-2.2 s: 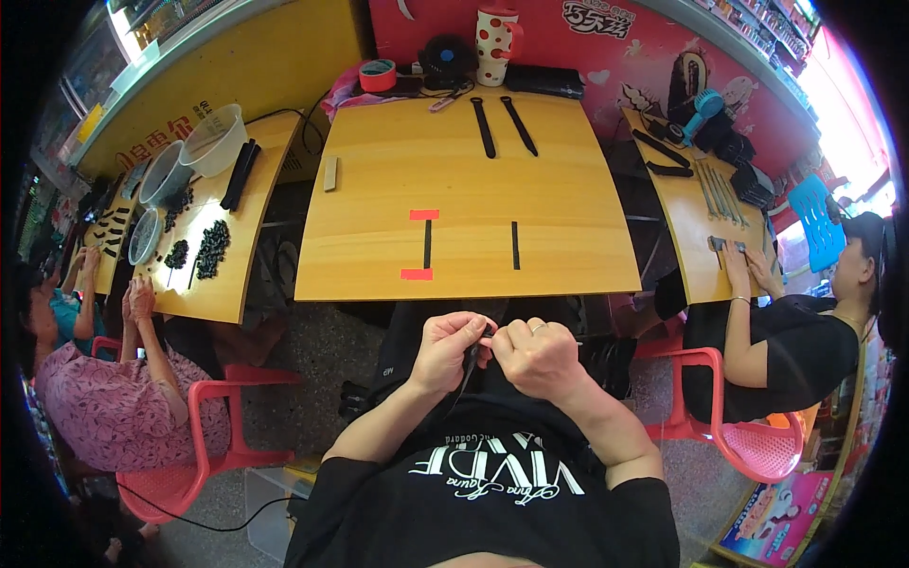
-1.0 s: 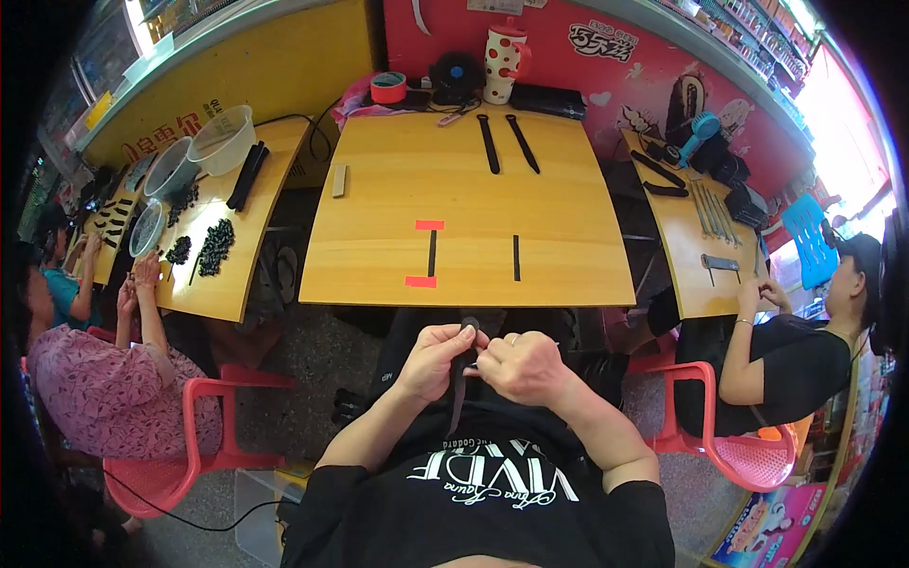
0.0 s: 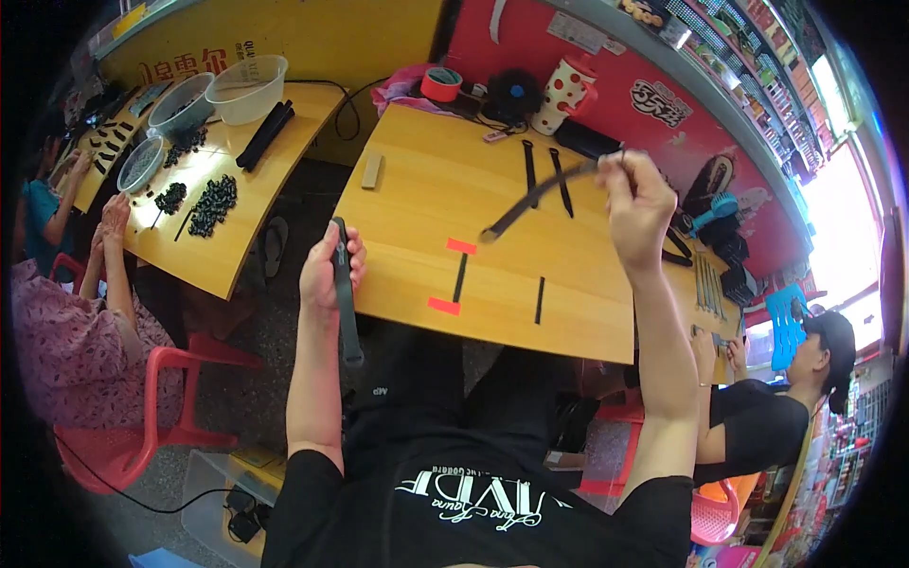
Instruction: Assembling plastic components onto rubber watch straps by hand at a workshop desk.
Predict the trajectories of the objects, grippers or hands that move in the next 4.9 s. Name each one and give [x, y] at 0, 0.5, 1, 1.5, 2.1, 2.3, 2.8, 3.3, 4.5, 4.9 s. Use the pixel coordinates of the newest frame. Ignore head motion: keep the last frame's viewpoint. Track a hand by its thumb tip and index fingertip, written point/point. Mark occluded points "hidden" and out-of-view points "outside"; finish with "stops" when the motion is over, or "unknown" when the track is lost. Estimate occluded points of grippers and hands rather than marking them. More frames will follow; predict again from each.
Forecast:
bunch of black straps with logo: [345, 293] [347, 294] [346, 292] [347, 295] [464, 407] [473, 416] [473, 419] [475, 419] [494, 385] [485, 394]
black strap with loop end: [537, 193] [457, 147] [461, 122] [450, 156] stops
small metal pick tool: [622, 148] [557, 163] [506, 177] [467, 189] [505, 373] [516, 376] [513, 378] [514, 378] [510, 391] [499, 395]
left hand: [328, 224]/[350, 234] [334, 235]/[358, 246] [337, 238]/[361, 248] [335, 234]/[363, 247] [485, 353]/[504, 356] [495, 363]/[516, 368] [494, 370]/[510, 382] [496, 370]/[512, 385] [499, 392]/[497, 405] [485, 400]/[466, 405]
right hand: [600, 169]/[597, 170] [496, 150]/[501, 154] [476, 150]/[477, 149] [470, 203]/[469, 198] [515, 382]/[514, 382] [524, 387]/[526, 387] [521, 389]/[525, 391] [522, 391]/[526, 389] [525, 405]/[529, 394] [511, 402]/[514, 397]

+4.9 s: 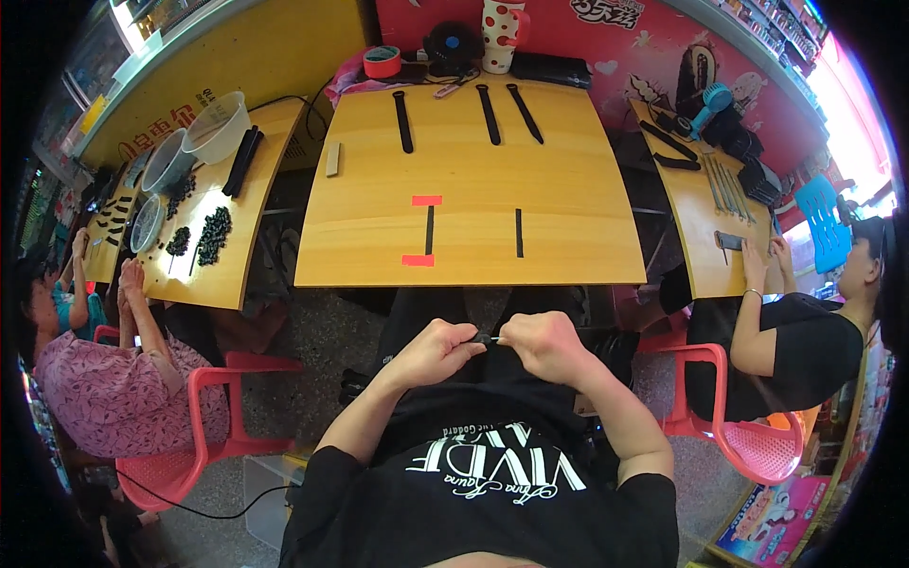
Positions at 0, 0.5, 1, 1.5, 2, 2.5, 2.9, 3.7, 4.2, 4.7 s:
bunch of black straps with logo: [480, 341] [477, 330] [480, 339] [466, 352] [463, 351] [444, 347] [449, 350] [428, 356] [274, 334] [379, 333]
black strap with loop end: hidden hidden hidden hidden hidden [471, 347] [465, 351] [453, 348] [560, 399] [459, 66]
small metal pick tool: [494, 339] [491, 327] [490, 326] [490, 325] [490, 324] [494, 326] [496, 328] hidden hidden [526, 29]
left hand: [482, 347]/[464, 356] [476, 327]/[468, 328] [475, 343]/[477, 329] [474, 310]/[489, 325] [474, 313]/[487, 330] [435, 286]/[455, 297] [445, 291]/[465, 300] [422, 300]/[439, 310] [236, 285]/[250, 282] [391, 290]/[406, 299]
right hand: [509, 345]/[511, 339] [489, 339]/[501, 340] [490, 340]/[513, 338] [484, 329]/[502, 342] [485, 333]/[509, 329] [464, 367]/[490, 370] [477, 370]/[513, 339] [455, 393]/[482, 389] [592, 361]/[599, 372] [517, 40]/[522, 45]

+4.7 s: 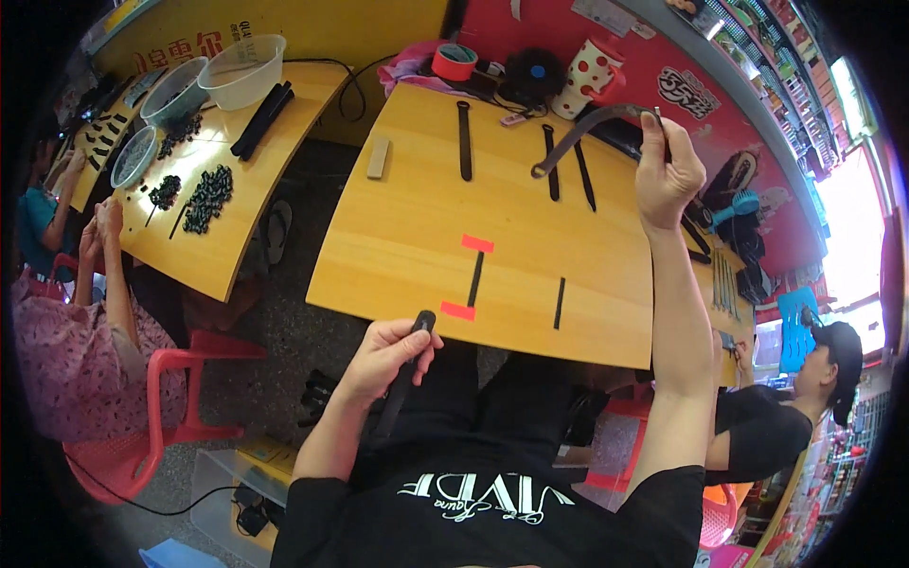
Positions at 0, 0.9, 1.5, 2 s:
bunch of black straps with logo: [403, 378] [394, 347] [394, 352] [418, 359]
black strap with loop end: [587, 124] [472, 57] [415, 127] [430, 129]
small metal pick tool: [658, 114] [516, 14] [436, 176] [503, 296]
left hand: [427, 334]/[438, 346] [413, 318]/[427, 328] [418, 323]/[433, 331] [421, 307]/[449, 318]
right hand: [644, 120]/[646, 126] [505, 24]/[509, 18] [442, 177]/[438, 167] [509, 306]/[497, 301]

